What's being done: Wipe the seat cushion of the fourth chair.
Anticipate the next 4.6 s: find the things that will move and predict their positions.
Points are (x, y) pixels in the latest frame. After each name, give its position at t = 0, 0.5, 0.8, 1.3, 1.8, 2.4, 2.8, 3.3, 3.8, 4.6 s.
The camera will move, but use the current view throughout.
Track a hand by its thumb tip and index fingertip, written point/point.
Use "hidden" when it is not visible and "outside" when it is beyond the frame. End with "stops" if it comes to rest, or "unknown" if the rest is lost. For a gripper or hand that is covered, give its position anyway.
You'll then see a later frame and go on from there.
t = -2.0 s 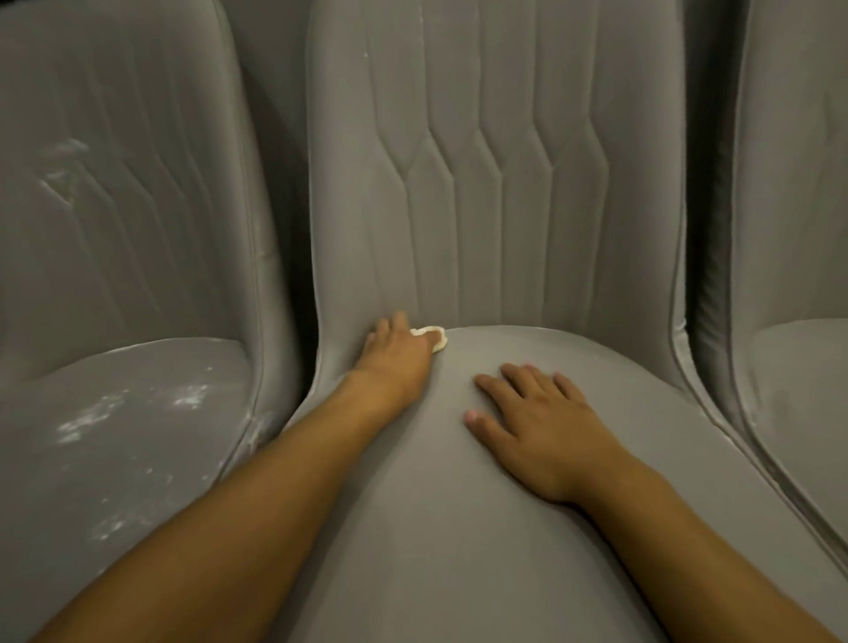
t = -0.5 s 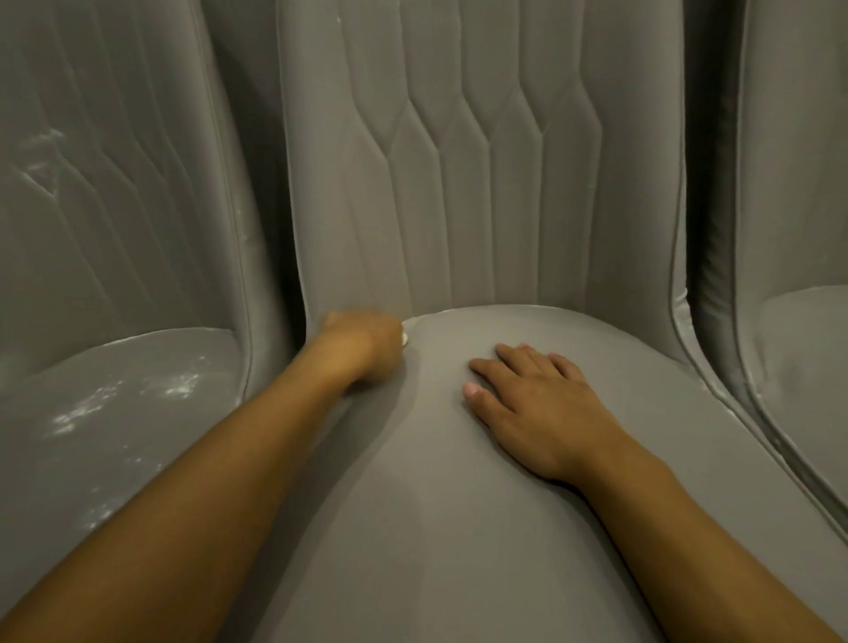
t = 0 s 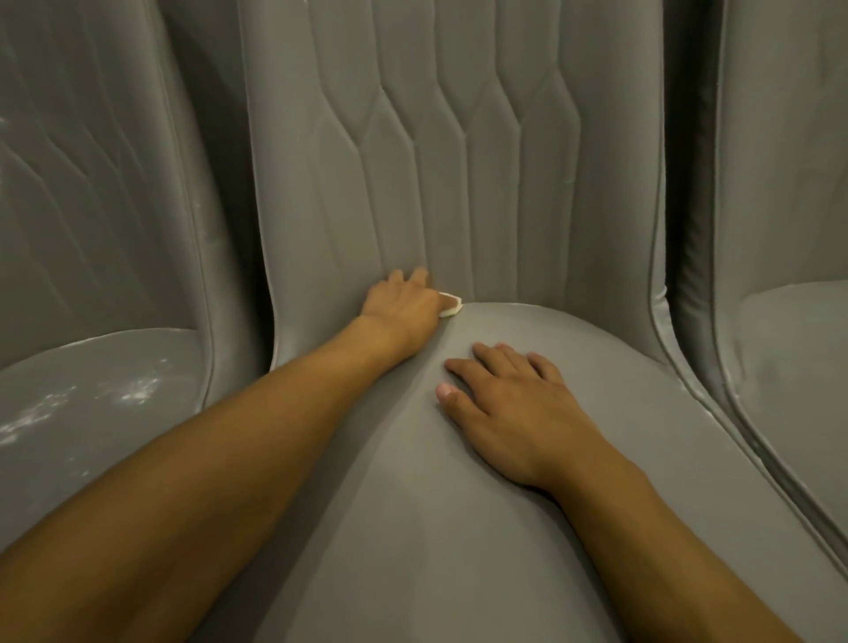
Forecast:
small white wiping cloth: (447, 305) (354, 345) (436, 307) (450, 308) (337, 356) (317, 391) (357, 347) (251, 418) (483, 445) (456, 429)
left hand: (444, 305)/(457, 299) (346, 343)/(342, 344) (426, 311)/(449, 294) (453, 303)/(468, 298) (325, 353)/(331, 352) (311, 386)/(332, 372) (342, 352)/(354, 345) (244, 426)/(267, 399) (517, 444)/(470, 358) (405, 455)/(391, 401)
right hand: (445, 380)/(443, 356) (445, 385)/(444, 358) (445, 385)/(447, 359) (446, 383)/(443, 359) (448, 384)/(445, 358) (450, 382)/(443, 360) (452, 383)/(446, 363) (449, 388)/(448, 361) (473, 374)/(472, 350) (439, 438)/(469, 426)

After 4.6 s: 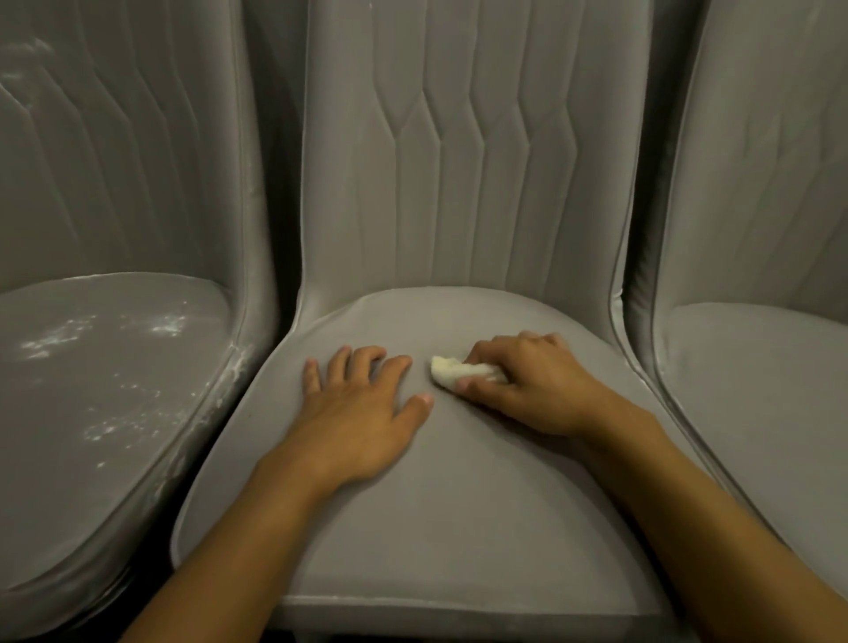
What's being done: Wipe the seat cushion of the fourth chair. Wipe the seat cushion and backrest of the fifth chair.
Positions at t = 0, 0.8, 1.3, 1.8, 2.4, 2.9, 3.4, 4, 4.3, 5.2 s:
small white wiping cloth: (466, 373) (624, 357) (621, 368) (550, 415) (387, 425) (292, 453) (147, 338) (32, 408) (131, 348) (110, 377)
left hand: (425, 390)/(408, 352) (426, 390)/(409, 353) (423, 390)/(406, 353) (424, 391)/(407, 354) (306, 386)/(327, 373) (271, 426)/(295, 392) outside/(22, 387) outside/(18, 396) outside/(22, 397) outside
right hand: (459, 374)/(472, 375) (614, 360)/(618, 361) (612, 372)/(616, 377) (542, 428)/(527, 405) (372, 453)/(374, 418) (263, 462)/(260, 426) (121, 332)/(147, 327) outside/(29, 404) (114, 352)/(147, 342) (84, 377)/(129, 382)

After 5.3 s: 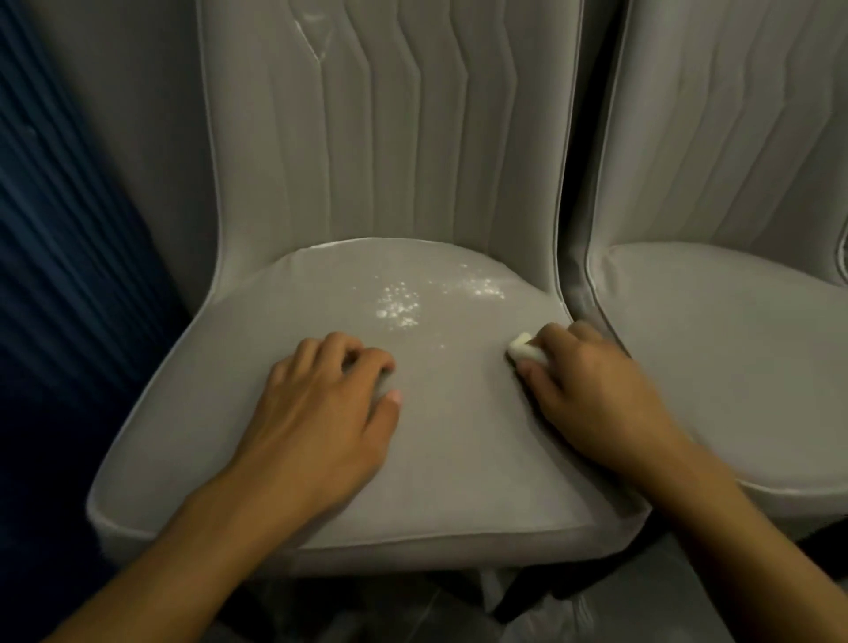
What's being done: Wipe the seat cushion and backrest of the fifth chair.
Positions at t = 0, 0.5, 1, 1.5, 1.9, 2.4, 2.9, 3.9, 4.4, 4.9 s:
small white wiping cloth: (526, 351) (520, 360) (477, 370) (509, 260) (472, 272) (406, 296) (373, 283) (370, 311) (320, 313) (360, 319)
left hand: (397, 393)/(392, 372) (396, 399)/(393, 374) (389, 389)/(394, 370) (391, 393)/(403, 356) (391, 391)/(405, 351) (391, 382)/(401, 345) (393, 387)/(402, 348) (394, 386)/(402, 346) (394, 386)/(402, 349) (395, 386)/(403, 359)
right hand: (517, 360)/(533, 358) (508, 372)/(524, 366) (457, 381)/(476, 370) (505, 261)/(508, 263) (469, 269)/(468, 271) (402, 292)/(395, 289) (373, 282)/(366, 275) (362, 311)/(360, 301) (322, 318)/(311, 307) (350, 318)/(340, 305)

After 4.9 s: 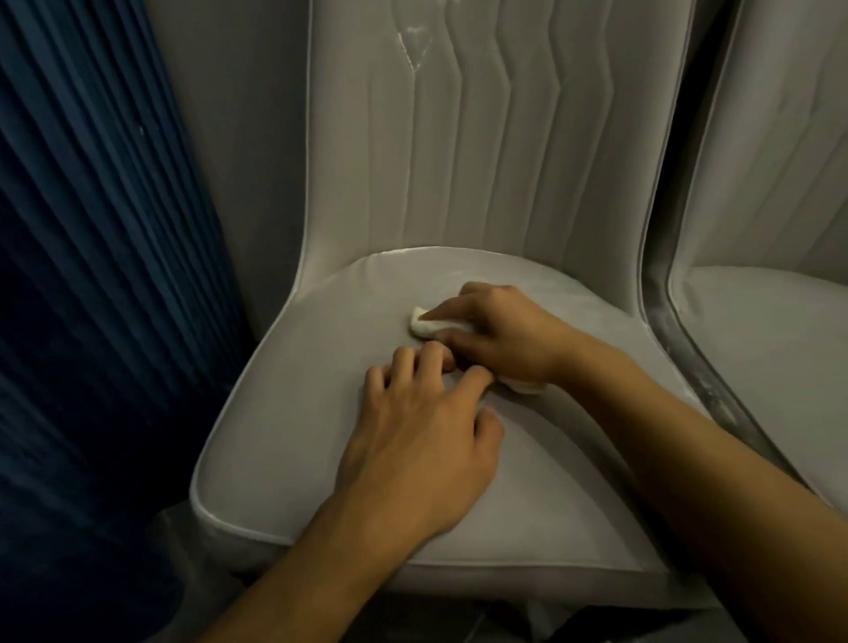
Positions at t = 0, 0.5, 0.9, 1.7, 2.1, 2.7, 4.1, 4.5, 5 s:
small white wiping cloth: (444, 327) (511, 272) (521, 258) (547, 274) (433, 284) (448, 275) (451, 331) (474, 364) (403, 332)
left hand: (489, 399)/(492, 371) (485, 400)/(490, 361) (487, 403)/(489, 359) (486, 403)/(488, 367) (499, 404)/(496, 359) (494, 402)/(492, 362) (491, 406)/(491, 360) (495, 398)/(452, 320) (395, 341)/(373, 314)
right hand: (436, 325)/(422, 312) (501, 275)/(507, 281) (512, 265)/(525, 270) (546, 277)/(563, 275) (429, 285)/(431, 281) (441, 272)/(446, 276) (460, 342)/(437, 333) (463, 376)/(438, 343) (549, 385)/(531, 345)

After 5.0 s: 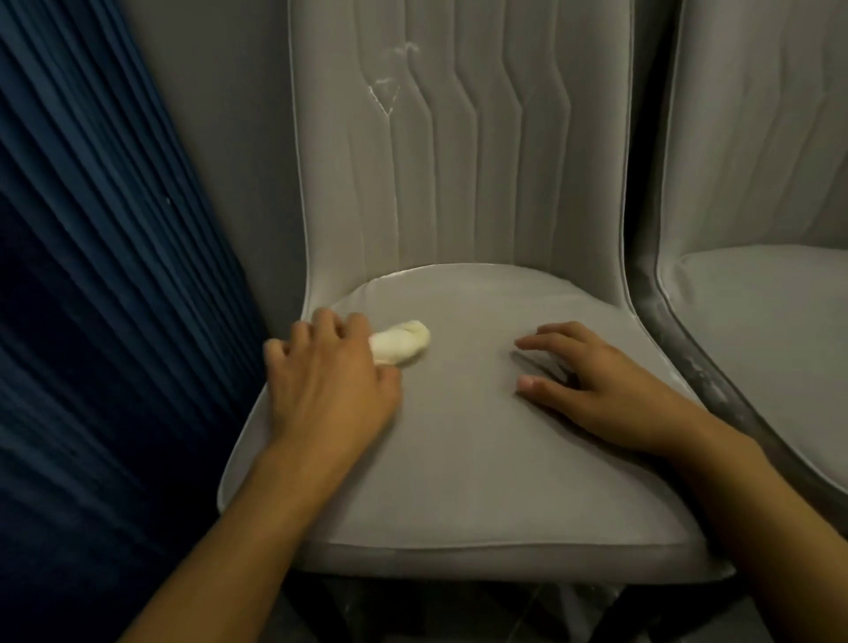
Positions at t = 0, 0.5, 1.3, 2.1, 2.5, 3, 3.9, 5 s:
small white wiping cloth: (392, 345) (499, 374) (614, 326) (706, 442) (483, 498) (409, 504) (461, 384) (367, 296)
left hand: (384, 354)/(365, 332) (490, 369)/(507, 339) (616, 331)/(621, 320) (689, 445)/(715, 434) (476, 502)/(508, 496) (403, 523)/(442, 493) (463, 389)/(480, 369) (372, 294)/(378, 298)
right hand: (523, 379)/(514, 345) (535, 385)/(509, 346) (704, 335)/(681, 325) (734, 343)/(710, 327) (709, 339)/(694, 326) (484, 380)/(475, 346) (495, 375)/(475, 346) (397, 333)/(400, 311)

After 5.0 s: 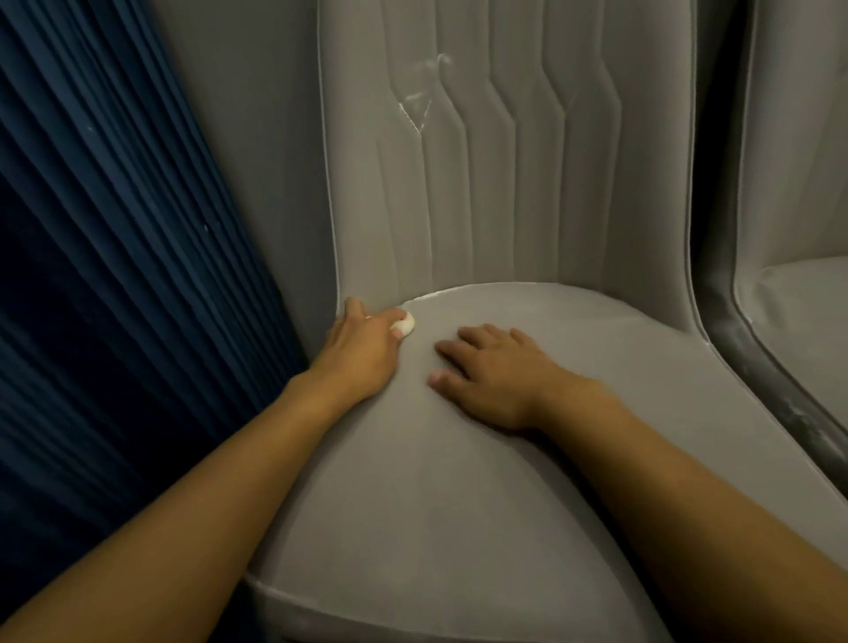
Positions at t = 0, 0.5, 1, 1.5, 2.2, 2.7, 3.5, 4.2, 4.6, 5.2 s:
small white wiping cloth: (400, 323) (438, 298) (440, 304) (418, 310) (501, 286) (354, 300) (382, 288) (372, 339) (364, 304) (378, 338)
left hand: (405, 321)/(412, 325) (435, 297)/(435, 297) (435, 308)/(432, 315) (411, 307)/(400, 309) (500, 284)/(508, 278) (405, 303)/(394, 304) (426, 284)/(421, 285) (364, 342)/(386, 318) (412, 299)/(409, 300) (363, 341)/(382, 341)

